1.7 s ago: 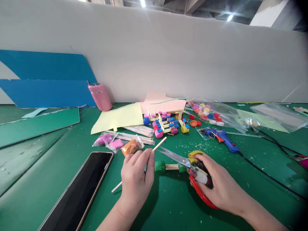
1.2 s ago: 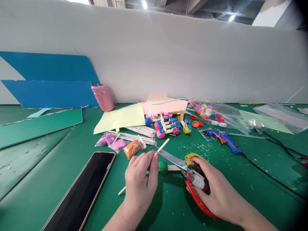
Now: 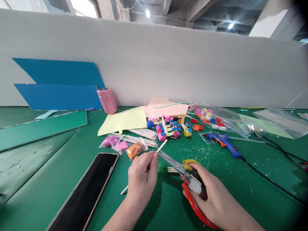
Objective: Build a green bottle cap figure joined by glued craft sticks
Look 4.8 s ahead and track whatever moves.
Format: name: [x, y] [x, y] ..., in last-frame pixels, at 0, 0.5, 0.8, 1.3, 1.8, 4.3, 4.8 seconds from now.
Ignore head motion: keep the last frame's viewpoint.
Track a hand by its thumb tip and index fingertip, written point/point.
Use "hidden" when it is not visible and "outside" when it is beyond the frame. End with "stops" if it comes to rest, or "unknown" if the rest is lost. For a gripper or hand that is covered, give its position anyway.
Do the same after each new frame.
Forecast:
red and yellow handled scissors: [189, 179] [194, 176] [213, 160] [205, 158] [205, 159] [205, 156] [204, 156]
long wooden stick: [144, 167] [143, 165] [142, 162] [143, 141] [155, 134] [161, 135] [156, 140]
left hand: [156, 157]/[157, 166] [155, 155]/[158, 157] [157, 155]/[161, 149] [159, 156]/[158, 165] [164, 153]/[163, 163] [170, 153]/[170, 163] unknown
right hand: [188, 185]/[185, 166] [192, 183]/[189, 165] [206, 165]/[202, 155] [203, 166]/[202, 154] [203, 168]/[201, 155] [205, 165]/[205, 154] [204, 167]/[204, 153]

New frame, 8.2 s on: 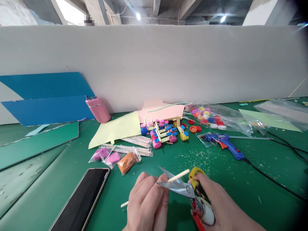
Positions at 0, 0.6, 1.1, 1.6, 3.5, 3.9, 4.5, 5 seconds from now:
red and yellow handled scissors: [198, 202] [199, 203] [201, 200] [202, 202] [203, 193] [200, 190] [200, 197] [199, 196]
long wooden stick: [155, 188] [156, 190] [157, 187] [163, 194] [166, 183] [153, 185] [151, 189] [155, 184]
left hand: [162, 190]/[171, 186] [162, 190]/[172, 188] [166, 185]/[173, 185] [169, 188]/[173, 200] [170, 181]/[175, 184] [166, 178]/[171, 177] [164, 183]/[169, 186] [166, 178]/[167, 182]
right hand: [196, 212]/[192, 188] [198, 212]/[195, 196] [196, 205]/[194, 191] [199, 208]/[196, 194] [198, 196]/[196, 183] [194, 198]/[193, 184] [194, 203]/[196, 194] [196, 201]/[197, 194]

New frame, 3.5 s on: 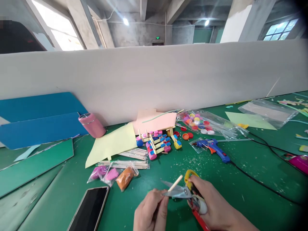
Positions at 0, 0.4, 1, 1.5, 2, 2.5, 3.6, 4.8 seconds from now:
red and yellow handled scissors: [195, 200] [192, 199] [192, 205] [192, 204] [197, 211] [198, 211] [200, 217] [197, 215]
long wooden stick: [161, 199] [150, 202] [149, 206] [152, 201] [157, 205] [158, 206] [158, 212] [155, 205]
left hand: [165, 197]/[169, 198] [161, 193]/[166, 192] [160, 198]/[164, 201] [162, 193]/[163, 197] [165, 194]/[162, 207] [165, 194]/[163, 207] [166, 200]/[168, 208] [165, 193]/[164, 205]
right hand: [191, 204]/[189, 192] [188, 206]/[186, 194] [188, 211]/[189, 203] [190, 209]/[190, 203] [191, 218]/[196, 212] [191, 223]/[196, 211] [195, 223]/[198, 216] [192, 222]/[196, 217]

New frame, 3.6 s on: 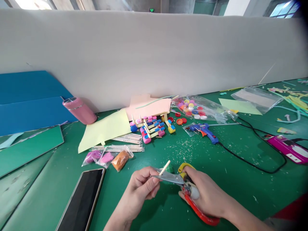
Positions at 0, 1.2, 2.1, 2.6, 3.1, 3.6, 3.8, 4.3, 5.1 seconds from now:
red and yellow handled scissors: [189, 187] [186, 187] [187, 189] [186, 186] [187, 186] [198, 160] [197, 161] [199, 163] [199, 163]
long wooden stick: [151, 186] [148, 180] [149, 181] [148, 181] [149, 183] [146, 182] [146, 185] [139, 189] [146, 197]
left hand: [158, 176]/[160, 183] [158, 171]/[157, 180] [158, 171]/[157, 182] [157, 170]/[156, 181] [156, 174]/[158, 181] [156, 171]/[158, 179] [161, 176]/[164, 181] [157, 182]/[162, 180] [160, 189]/[165, 183]
right hand: [184, 192]/[187, 187] [181, 191]/[185, 188] [182, 192]/[185, 188] [182, 189]/[185, 187] [181, 190]/[185, 187] [197, 167]/[199, 154] [198, 163]/[197, 153] [166, 178]/[162, 176] [169, 183]/[167, 183]

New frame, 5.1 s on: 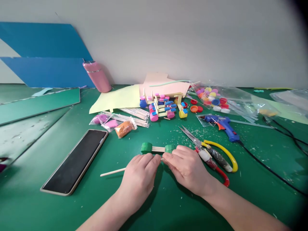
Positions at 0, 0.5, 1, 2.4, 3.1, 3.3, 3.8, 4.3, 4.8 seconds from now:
red and yellow handled scissors: [209, 153] [209, 153] [209, 153] [209, 153] [209, 153] [209, 153] [205, 153] [201, 153] [179, 164]
long wooden stick: [138, 166] [137, 167] [136, 167] [137, 164] [136, 167] [136, 169] [100, 169] [137, 182] [131, 172]
short wooden stick piece: hidden hidden hidden hidden [160, 159] [159, 159] [128, 152] [148, 151] [139, 146]
left hand: [155, 164]/[162, 161] [154, 165]/[161, 162] [154, 165]/[161, 163] [157, 165]/[161, 164] [155, 166]/[158, 169] [155, 165]/[158, 165] [130, 158]/[136, 161] [148, 151]/[154, 154] [138, 146]/[142, 148]
right hand: [166, 161]/[164, 162] [165, 161]/[163, 163] [165, 161]/[162, 163] [177, 146]/[170, 151] [170, 155]/[159, 154] [201, 133]/[194, 131] [209, 164]/[209, 147] [202, 160]/[199, 147] [177, 174]/[176, 147]

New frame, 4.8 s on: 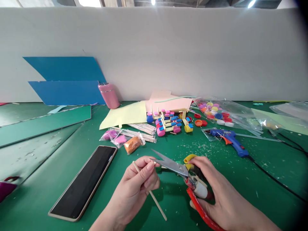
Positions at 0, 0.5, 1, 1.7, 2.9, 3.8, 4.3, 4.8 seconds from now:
red and yellow handled scissors: [193, 182] [194, 186] [195, 190] [197, 195] [198, 191] [205, 159] [209, 159] [205, 161]
long wooden stick: [150, 191] [151, 188] [152, 188] [153, 190] [155, 191] [154, 196] [166, 204] [167, 205]
short wooden stick piece: [155, 163] [157, 164] [160, 168] [161, 171] [165, 173] [160, 163] [181, 181] [181, 182]
left hand: [154, 163]/[158, 165] [155, 164]/[160, 164] [157, 169]/[162, 169] [160, 173]/[165, 178] [164, 169]/[169, 179] [160, 164]/[163, 167] [180, 180]/[182, 189] [181, 183]/[182, 185]
right hand: [192, 194]/[188, 164] [191, 198]/[189, 165] [191, 204]/[188, 178] [188, 201]/[195, 196] [187, 199]/[198, 193] [207, 163]/[207, 154] [193, 171]/[188, 166] [215, 169]/[207, 156]

